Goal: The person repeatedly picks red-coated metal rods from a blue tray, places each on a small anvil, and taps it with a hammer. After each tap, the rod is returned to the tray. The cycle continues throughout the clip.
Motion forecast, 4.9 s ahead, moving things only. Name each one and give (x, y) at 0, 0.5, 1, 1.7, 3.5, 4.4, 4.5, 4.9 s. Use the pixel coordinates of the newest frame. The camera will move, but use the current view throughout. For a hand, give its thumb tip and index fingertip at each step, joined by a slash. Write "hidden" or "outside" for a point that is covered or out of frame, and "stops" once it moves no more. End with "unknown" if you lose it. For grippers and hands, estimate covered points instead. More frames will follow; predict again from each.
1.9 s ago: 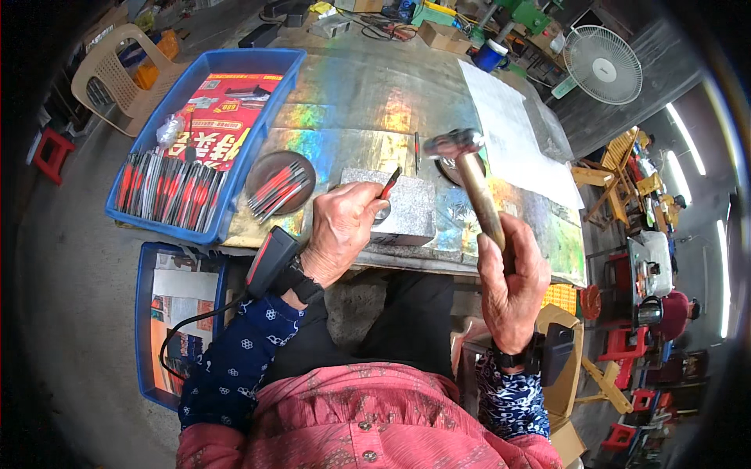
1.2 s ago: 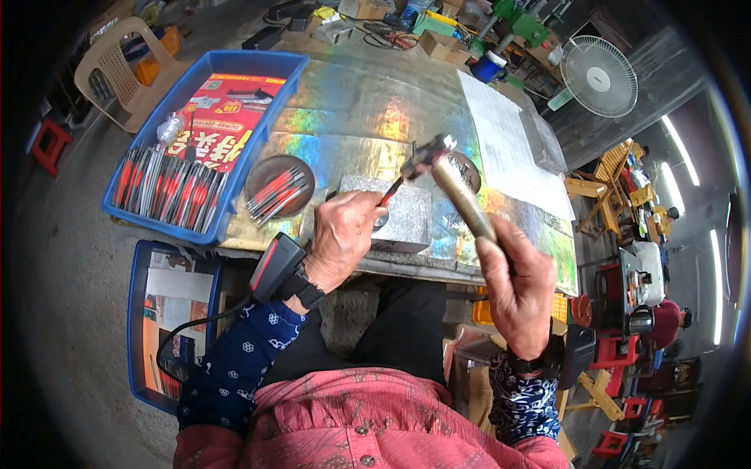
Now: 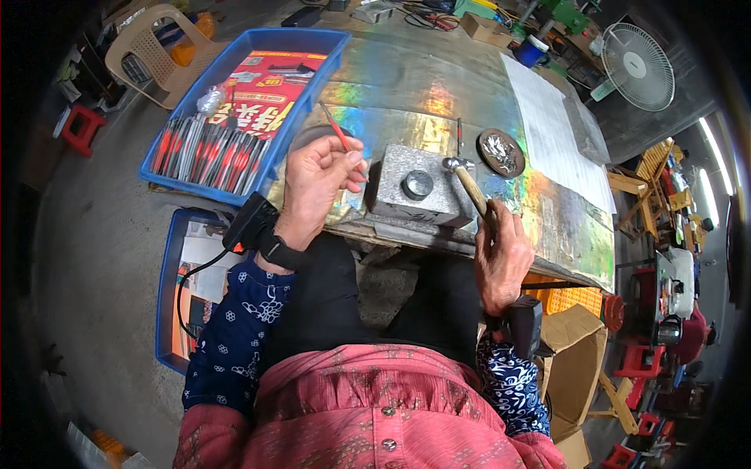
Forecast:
ball-peen hammer with wooden handle: (469, 188) (452, 191) (450, 191) (448, 188) (460, 194) stops
red-coated metal rod: (343, 138) (321, 152) hidden hidden hidden hidden hidden hidden
red-coated metal rod: hidden hidden hidden hidden (281, 149) (386, 169) (385, 168) (396, 188)
left hand: (357, 154)/(362, 146) (310, 173)/(316, 164) (311, 170)/(310, 166) (211, 140)/(218, 119) (285, 147)/(290, 142) (390, 181)/(390, 170) (394, 184)/(395, 173) (407, 199)/(417, 193)
right hand: (483, 225)/(493, 201) (456, 236)/(471, 205) (455, 237)/(473, 207) (458, 231)/(473, 208) (479, 176)/(485, 184) (484, 206)/(485, 197) (479, 209)/(479, 204) (441, 235)/(441, 232)

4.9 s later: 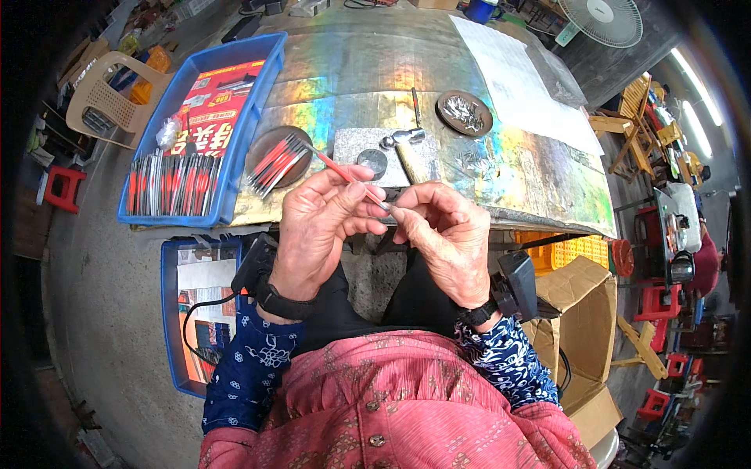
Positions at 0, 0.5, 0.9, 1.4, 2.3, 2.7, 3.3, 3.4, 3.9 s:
ball-peen hammer with wooden handle: (410, 162) (410, 162) (410, 162) (410, 162) (411, 164) (411, 164) (460, 121) (449, 120) (583, 54)
red-coated metal rod: (343, 174) (339, 179) (340, 181) (337, 181) (345, 131) (349, 132) (377, 147) stops
left hand: (355, 182)/(368, 173) (347, 186)/(362, 177) (349, 187)/(364, 177) (350, 189)/(361, 179) (357, 146)/(362, 136) (361, 147)/(365, 137) (374, 155)/(374, 146) stops
right hand: (400, 212)/(399, 208) (398, 217)/(401, 214) (398, 217)/(401, 210) (391, 213)/(396, 211) (421, 212)/(431, 178) (420, 212)/(432, 177) (479, 186)/(491, 155) (483, 189)/(493, 156) (569, 198)/(578, 139)

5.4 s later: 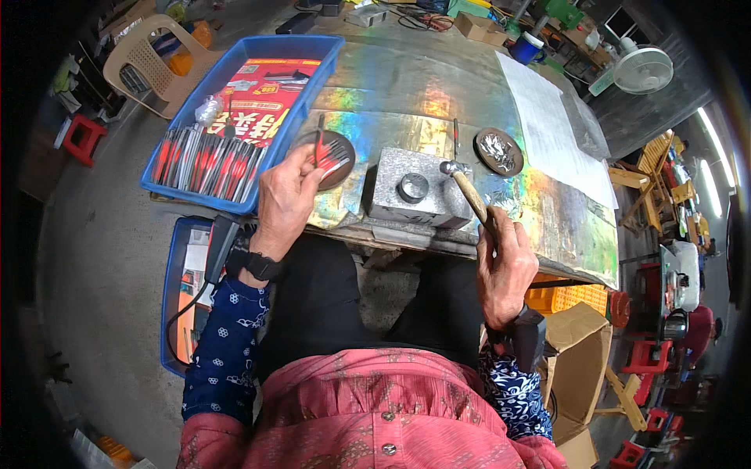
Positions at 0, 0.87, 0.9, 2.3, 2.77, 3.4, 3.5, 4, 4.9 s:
ball-peen hammer with wooden handle: (468, 192) (447, 197) (447, 197) (457, 199) stops
red-coated metal rod: hidden hidden hidden (220, 155) (308, 155) (381, 163) (381, 167) (383, 170) (385, 189)
left hand: (318, 170)/(318, 148) (301, 180)/(308, 170) (294, 177)/(300, 169) (221, 158)/(216, 150) (313, 165)/(312, 151) (384, 173)/(383, 163) (385, 178)/(384, 168) (388, 181)/(387, 171) (395, 200)/(401, 190)
right hand: (485, 233)/(494, 207) (452, 241)/(468, 211) (453, 240)/(470, 211) (494, 206)/(493, 200) (490, 201)/(491, 200) (488, 202)/(495, 198) (490, 201)/(496, 197) (487, 204)/(487, 197) (429, 241)/(434, 228)

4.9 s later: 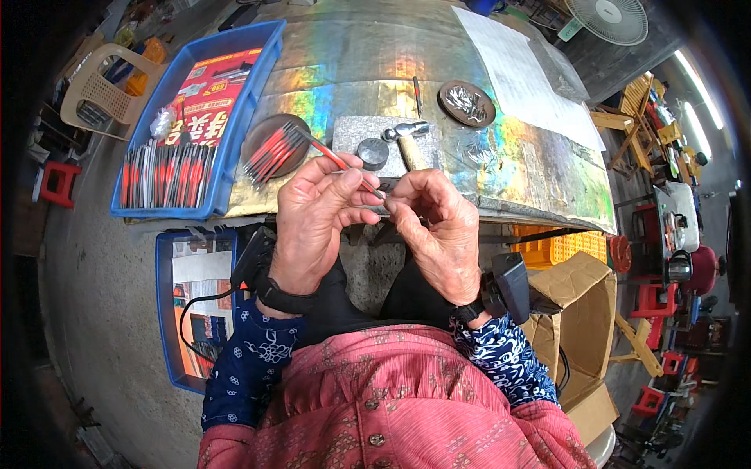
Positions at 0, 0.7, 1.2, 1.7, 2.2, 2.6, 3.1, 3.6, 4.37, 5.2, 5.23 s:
ball-peen hammer with wooden handle: (412, 154) (412, 154) (413, 157) (413, 157) (424, 156) (450, 114) (546, 60) (601, 24) (439, 140) (417, 158) (417, 158)
red-coated metal rod: (338, 162) (337, 167) (337, 120) (345, 119) (372, 132) (379, 134) (382, 133) (382, 134) (334, 107) (273, 143) (273, 143)
left hand: (350, 171)/(357, 160) (351, 176)/(357, 168) (352, 134)/(356, 128) (360, 134)/(362, 128) (373, 142)/(369, 137) (376, 144)/(374, 135) (377, 145)/(376, 134) (377, 146)/(376, 134) (351, 124)/(358, 116) (265, 168)/(265, 165) (265, 169)/(266, 165)
right hand: (396, 209)/(398, 193) (388, 200)/(393, 196) (422, 207)/(432, 178) (420, 211)/(431, 175) (440, 202)/(450, 167) (495, 187)/(506, 156) (540, 176)/(543, 130) (602, 160)/(586, 100) (468, 184)/(472, 161) (429, 205)/(441, 170) (428, 205)/(440, 170)

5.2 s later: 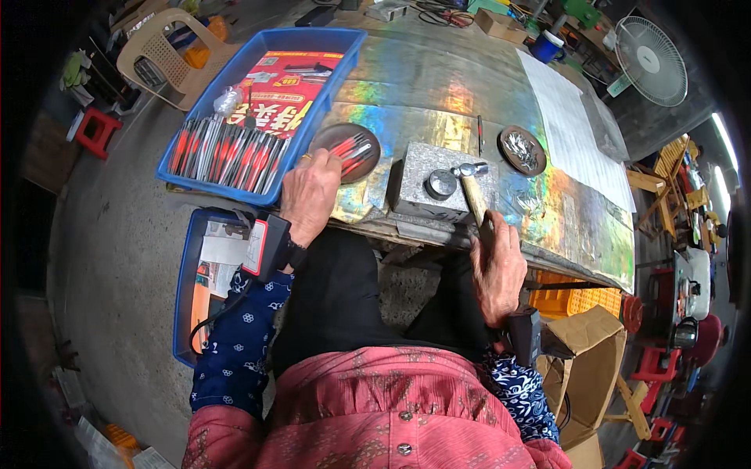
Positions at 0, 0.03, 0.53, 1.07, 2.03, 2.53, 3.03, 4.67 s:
red-coated metal rod: hidden hidden hidden hidden (284, 138) (389, 154) (411, 170) (409, 195)
left hand: (329, 172)/(330, 169) (329, 173)/(330, 169) (320, 165)/(326, 153) (259, 163)/(247, 163) (290, 148)/(293, 137) (394, 161)/(398, 155) (412, 182)/(414, 171) (425, 209)/(427, 200)
right hand: (477, 240)/(494, 209) (476, 240)/(493, 210) (479, 241)/(496, 210) (479, 241)/(495, 210) (506, 198)/(509, 194) (503, 195)/(509, 195) (506, 202)/(509, 198) (451, 243)/(457, 237)

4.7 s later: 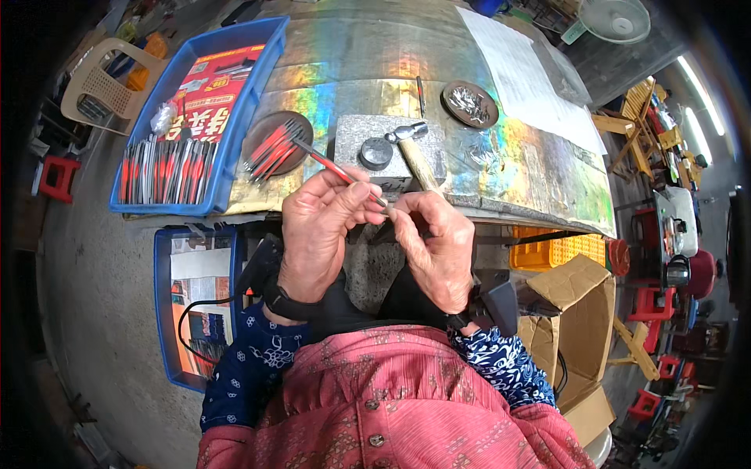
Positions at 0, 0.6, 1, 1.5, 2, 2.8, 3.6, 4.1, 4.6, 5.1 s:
ball-peen hammer with wooden handle: (417, 159) (417, 159) (414, 157) (415, 156) (462, 126) (431, 104) (449, 118) (432, 150) (420, 150) (420, 149)
red-coated metal rod: (339, 172) (332, 130) (351, 119) (358, 122) (384, 133) (388, 136) (385, 134) (276, 127) (273, 141) hidden
left hand: (358, 183)/(362, 174) (354, 144)/(357, 139) (366, 134)/(366, 128) (370, 138)/(370, 133) (381, 145)/(376, 136) (383, 147)/(379, 134) (380, 144)/(378, 134) (294, 138)/(295, 129) (266, 164)/(265, 160) (266, 167)/(267, 154)
right hand: (396, 214)/(401, 207) (412, 198)/(420, 181) (425, 210)/(436, 172) (428, 213)/(435, 172) (475, 186)/(490, 157) (489, 173)/(496, 129) (485, 179)/(491, 145) (460, 192)/(462, 160) (434, 198)/(446, 160) (435, 203)/(447, 161)

